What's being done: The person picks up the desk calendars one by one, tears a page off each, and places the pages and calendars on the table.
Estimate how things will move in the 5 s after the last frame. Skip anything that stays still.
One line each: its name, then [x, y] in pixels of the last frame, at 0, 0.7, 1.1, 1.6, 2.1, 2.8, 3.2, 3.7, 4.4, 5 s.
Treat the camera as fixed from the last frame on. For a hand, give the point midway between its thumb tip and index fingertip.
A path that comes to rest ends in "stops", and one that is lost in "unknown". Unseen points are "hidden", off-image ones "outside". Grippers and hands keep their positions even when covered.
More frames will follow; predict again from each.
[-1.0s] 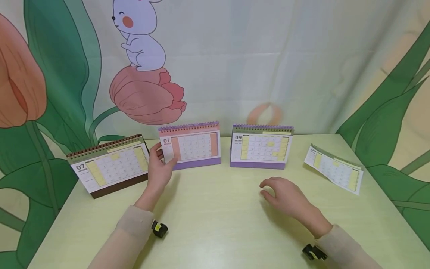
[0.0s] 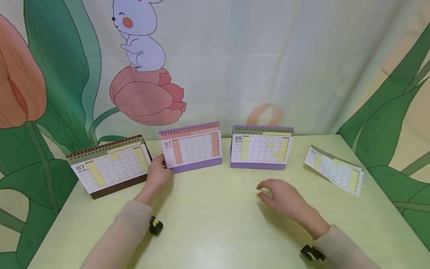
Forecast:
pink desk calendar with purple base: [191, 147] [192, 144] [193, 142] [190, 140] [187, 146] [192, 158] [199, 164] [210, 170] [221, 170] [224, 165]
pink July calendar page: [191, 146] [192, 142] [192, 140] [190, 137] [187, 142] [192, 154] [199, 160] [210, 166] [221, 165] [224, 161]
left hand: [171, 161] [174, 159] [176, 158] [173, 154] [167, 158] [168, 168] [174, 173] [184, 179] [192, 178] [195, 175]
right hand: [249, 186] [247, 186] [246, 187] [243, 184] [235, 178] [220, 178] [214, 179] [212, 179] [214, 175] [218, 172]

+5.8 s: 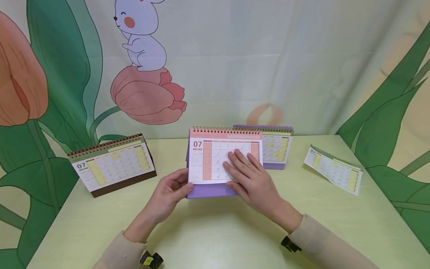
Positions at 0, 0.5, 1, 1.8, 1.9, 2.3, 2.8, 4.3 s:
pink July calendar page: [225, 158] [226, 157] [227, 156] [229, 154] [229, 154] [230, 152] [228, 156] [232, 153]
right hand: [220, 169] [222, 168] [224, 168] [227, 169] [227, 168] [228, 166] [233, 162] [239, 162]

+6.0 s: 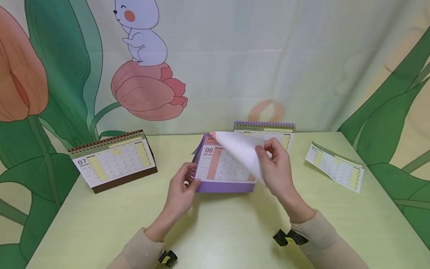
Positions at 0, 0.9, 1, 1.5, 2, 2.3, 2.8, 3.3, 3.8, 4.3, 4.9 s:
pink desk calendar with purple base: [226, 164] [229, 167] [230, 165] [226, 165] [225, 166] [224, 166] [221, 167] [223, 171] [224, 174] [223, 173] [207, 166]
pink July calendar page: [243, 151] [255, 142] [256, 141] [262, 141] [278, 140] [282, 139] [292, 136] [302, 135] [303, 137] [300, 137] [316, 132]
left hand: [198, 169] [200, 172] [200, 172] [195, 171] [195, 173] [193, 173] [191, 174] [189, 176] [188, 180] [187, 179] [175, 175]

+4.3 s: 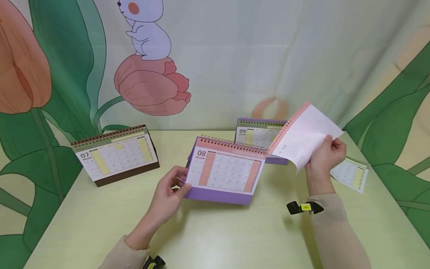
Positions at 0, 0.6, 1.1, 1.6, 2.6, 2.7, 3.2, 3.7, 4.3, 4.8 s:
pink desk calendar with purple base: [225, 170] [210, 163] [209, 164] [206, 162] [202, 159] [201, 159] stops
pink July calendar page: [304, 136] [320, 131] [317, 141] [320, 143] [339, 148] [339, 147] [346, 140] [344, 143] [334, 153] [343, 166]
left hand: [189, 175] [177, 171] [177, 171] [176, 170] [174, 167] stops
right hand: [311, 136] [327, 135] [324, 135] [326, 140] [339, 140] [340, 139] [341, 136] [331, 139] [319, 152] [311, 158]

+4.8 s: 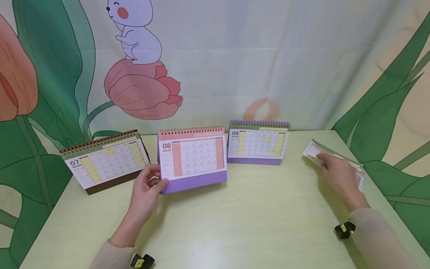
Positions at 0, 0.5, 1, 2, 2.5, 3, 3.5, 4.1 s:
pink desk calendar with purple base: [192, 160] [191, 158] [188, 151] [191, 144] stops
left hand: [166, 170] [165, 169] [164, 163] [169, 155] [168, 156] [169, 157] [167, 157] [161, 168]
right hand: [303, 157] [297, 160] [288, 162] [270, 167] [266, 167] [262, 167] stops

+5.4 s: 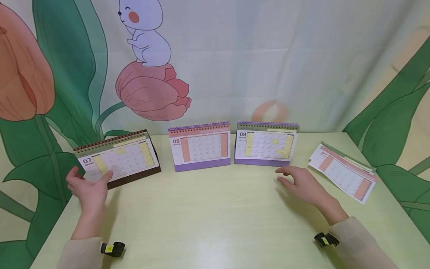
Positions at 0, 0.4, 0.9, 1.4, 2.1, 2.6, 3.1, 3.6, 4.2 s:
green desk calendar with brown base: [118, 159] [119, 159] [119, 161] [120, 161] [118, 159] [118, 154] [120, 151] [117, 149] [115, 150]
left hand: [103, 164] [107, 168] [111, 177] [112, 179] [111, 179] [109, 175] [107, 170] [106, 166] [103, 165]

